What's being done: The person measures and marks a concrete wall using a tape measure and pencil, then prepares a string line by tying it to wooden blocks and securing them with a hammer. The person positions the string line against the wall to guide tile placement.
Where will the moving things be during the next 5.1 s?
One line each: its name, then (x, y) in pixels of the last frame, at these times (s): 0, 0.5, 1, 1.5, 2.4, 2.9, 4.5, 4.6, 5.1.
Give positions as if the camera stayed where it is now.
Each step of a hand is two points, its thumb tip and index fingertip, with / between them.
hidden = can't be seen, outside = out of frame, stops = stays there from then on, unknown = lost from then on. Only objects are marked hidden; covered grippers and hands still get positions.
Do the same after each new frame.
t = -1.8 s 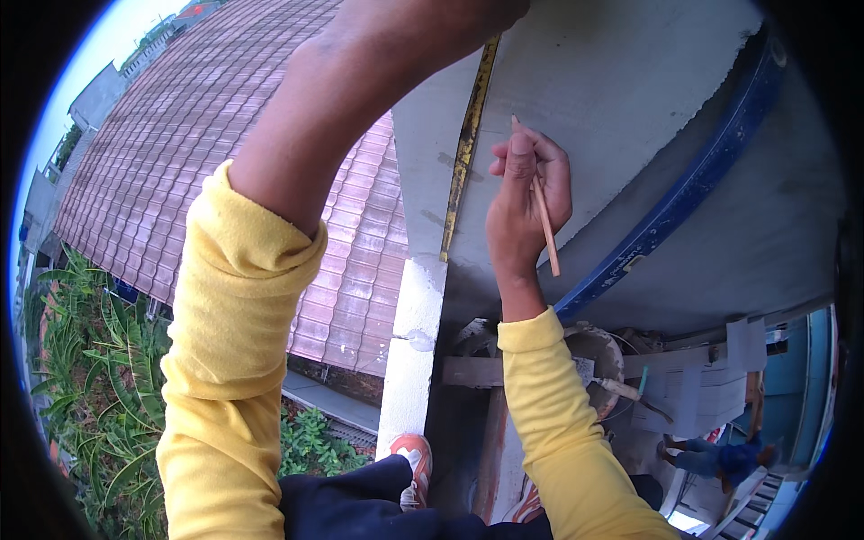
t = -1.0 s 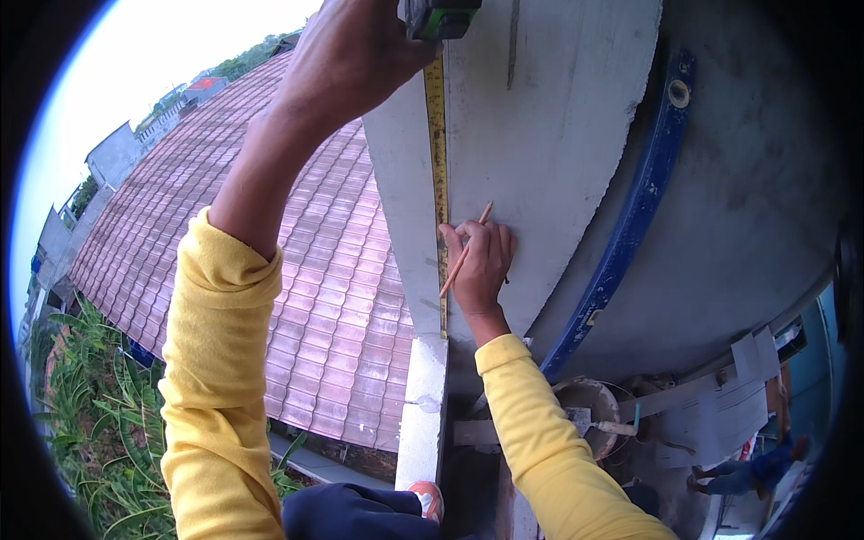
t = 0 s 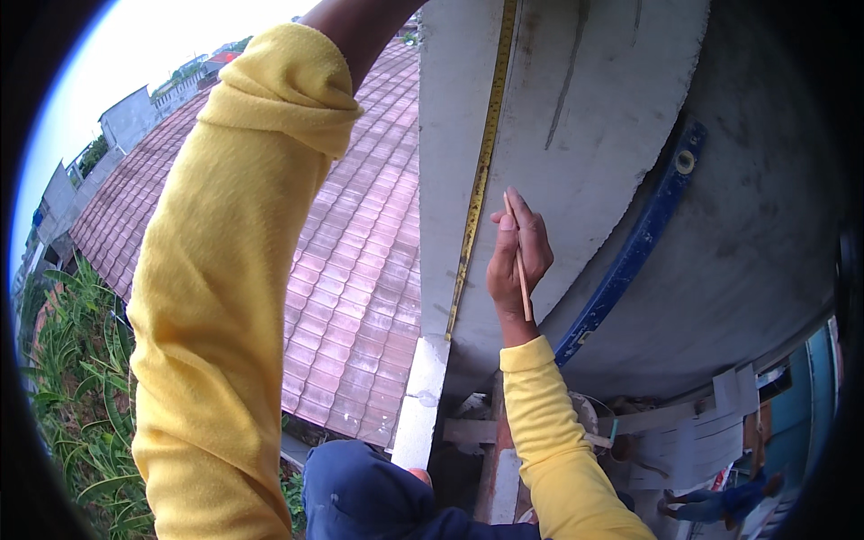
green and black tape measure with yellow blade: (497, 94) (497, 99) (498, 100) outside outside outside hidden hidden hidden
orange wooden pencil: (518, 256) (516, 229) (512, 227) (555, 167) (556, 87) (552, 85) (527, 87) stops
right hand: (507, 218)/(510, 200) (497, 192)/(501, 187) (498, 191)/(502, 187) (535, 123)/(541, 118) (533, 49)/(533, 43) (528, 48)/(528, 40) (504, 63)/(528, 58) stops

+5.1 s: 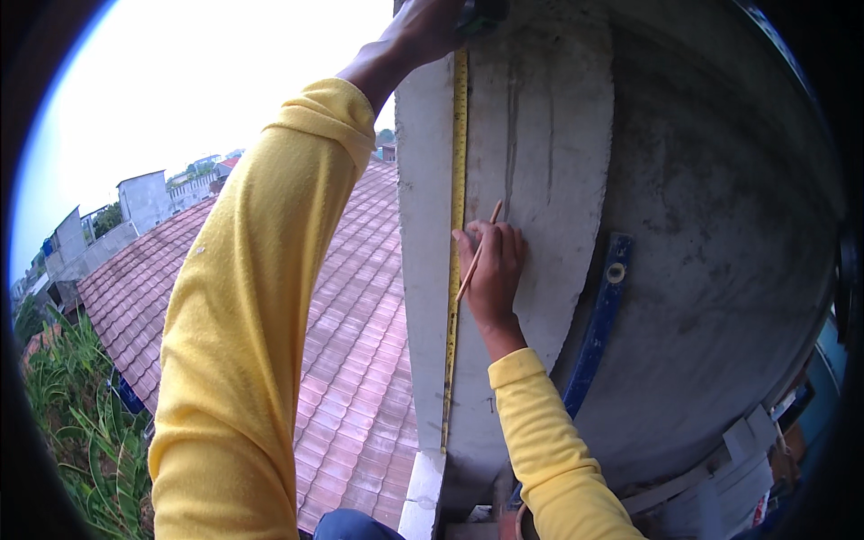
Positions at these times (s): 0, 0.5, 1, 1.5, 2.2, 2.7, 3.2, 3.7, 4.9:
green and black tape measure with yellow blade: (479, 16) (487, 18) (489, 19) (487, 22) (426, 156) (208, 282) (216, 537) hidden hidden
orange wooden pencil: (478, 252) (530, 142) (507, 88) (505, 88) (479, 288) (377, 434) outside hidden hidden
left hand: (489, 19)/outside (490, 19)/outside (481, 15)/outside (482, 17)/outside (400, 21)/outside (107, 216)/(108, 174) outside/(173, 492) unknown
right hand: (462, 232)/(475, 229) (510, 106)/(508, 96) (483, 69)/(487, 67) (480, 73)/(484, 68) (442, 280)/(453, 272) (359, 431)/(360, 418) outside unknown

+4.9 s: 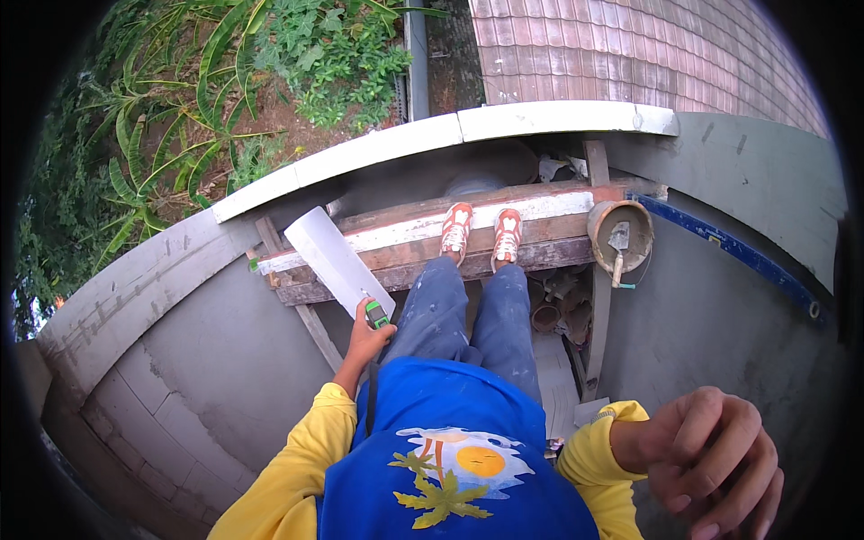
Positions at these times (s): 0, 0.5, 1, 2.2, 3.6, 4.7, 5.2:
green and black tape measure with yellow blade: (377, 315) (422, 351) (424, 370) (321, 317) (303, 280) stops
notched wooden block with a nail: hidden hidden hidden (318, 247) (318, 247) (288, 257) (295, 250)
left hand: (394, 328)/(374, 297) (441, 356)/(412, 336) (439, 373)/(413, 357) (319, 315)/(339, 298) (308, 275)/(299, 286) (275, 279)/(274, 260) (284, 270)/(285, 259)

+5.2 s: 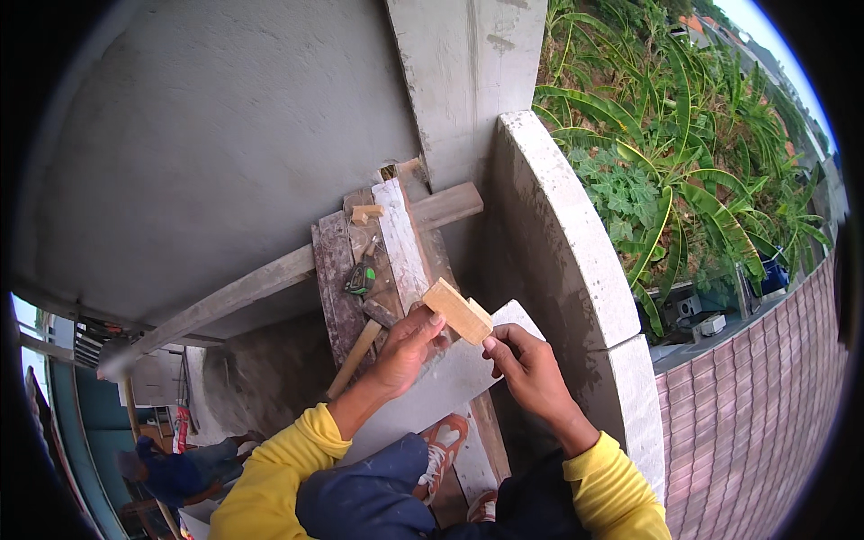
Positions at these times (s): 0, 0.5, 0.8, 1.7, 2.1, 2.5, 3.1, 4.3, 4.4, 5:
notched wooden block with a nail: (459, 312) (466, 317) (457, 313) (460, 338) (469, 328) (396, 316) (419, 319) (474, 332) (474, 338) (473, 349)
left hand: (433, 315)/(453, 305) (447, 327)/(455, 303) (443, 311)/(452, 307) (448, 307)/(453, 326) (455, 297)/(465, 316) (357, 286)/(373, 295) (379, 289)/(400, 296) (468, 359)/(466, 336) (472, 366)/(468, 339) (475, 360)/(465, 321)
right hand: (485, 345)/(485, 344) (485, 348)/(486, 334) (481, 349)/(477, 360) (468, 379)/(475, 387) (478, 366)/(485, 380) (473, 366)/(474, 369) (458, 366)/(462, 346) (503, 340)/(501, 319) (501, 348)/(498, 322) (481, 375)/(488, 332)

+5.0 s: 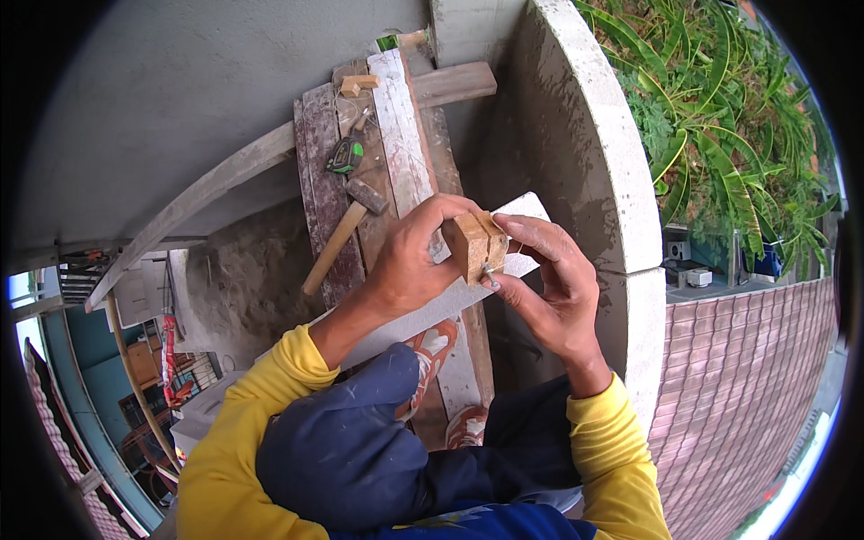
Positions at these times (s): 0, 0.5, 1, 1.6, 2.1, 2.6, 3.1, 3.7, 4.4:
notched wooden block with a nail: (475, 246) (473, 255) (462, 259) (473, 256) (499, 228) (499, 238) (503, 242) (499, 243) (497, 230)
left hand: (479, 261)/(473, 210) (495, 313)/(483, 206) (490, 303)/(463, 209) (495, 295)/(479, 223) (472, 251)/(487, 202) (474, 244)/(490, 207) (485, 252)/(490, 202) (488, 266)/(478, 187) (486, 244)/(484, 194)
right hand: (489, 285)/(507, 229) (480, 292)/(498, 233) (472, 304)/(490, 247) (489, 279)/(501, 226) (534, 221)/(519, 211) (544, 216)/(519, 220) (547, 218)/(521, 215) (527, 236)/(516, 215) (495, 255)/(514, 206)

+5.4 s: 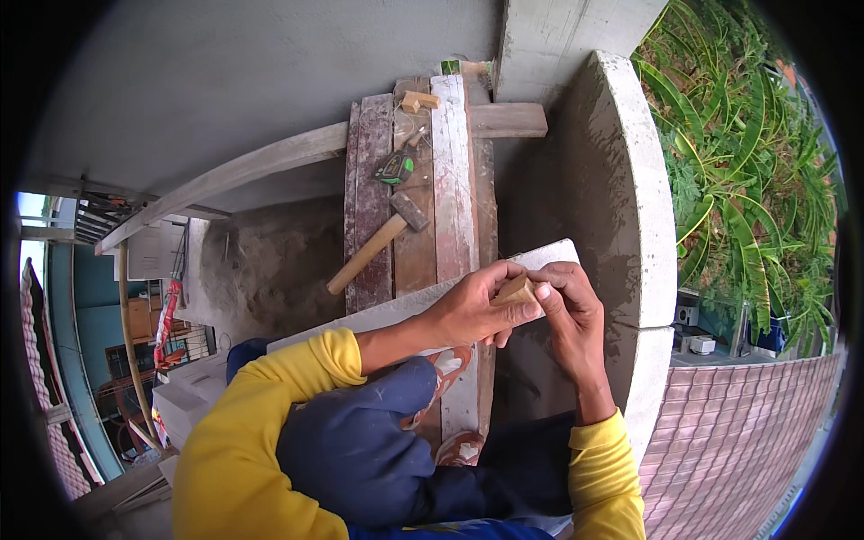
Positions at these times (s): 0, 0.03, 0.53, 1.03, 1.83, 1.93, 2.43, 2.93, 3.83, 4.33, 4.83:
notched wooden block with a nail: (516, 293) (515, 292) (527, 292) (505, 303) (508, 325) (508, 309) (493, 310) (489, 334) (491, 337) (492, 336) (496, 331)
left hand: (538, 305)/(535, 286) (539, 306)/(535, 287) (547, 318)/(530, 255) (523, 329)/(526, 267) (525, 348)/(541, 289) (523, 340)/(533, 266) (500, 357)/(518, 285) (489, 347)/(506, 310) (483, 340)/(501, 310) (481, 337)/(497, 310) (484, 332)/(500, 307)
right hand: (540, 288)/(533, 279) (540, 287)/(534, 279) (551, 285)/(543, 264) (514, 303)/(518, 290) (528, 309)/(519, 299) (559, 297)/(531, 275) (519, 327)/(535, 322) (501, 348)/(522, 348) (503, 349)/(520, 355) (505, 344)/(522, 352) (508, 340)/(525, 349)

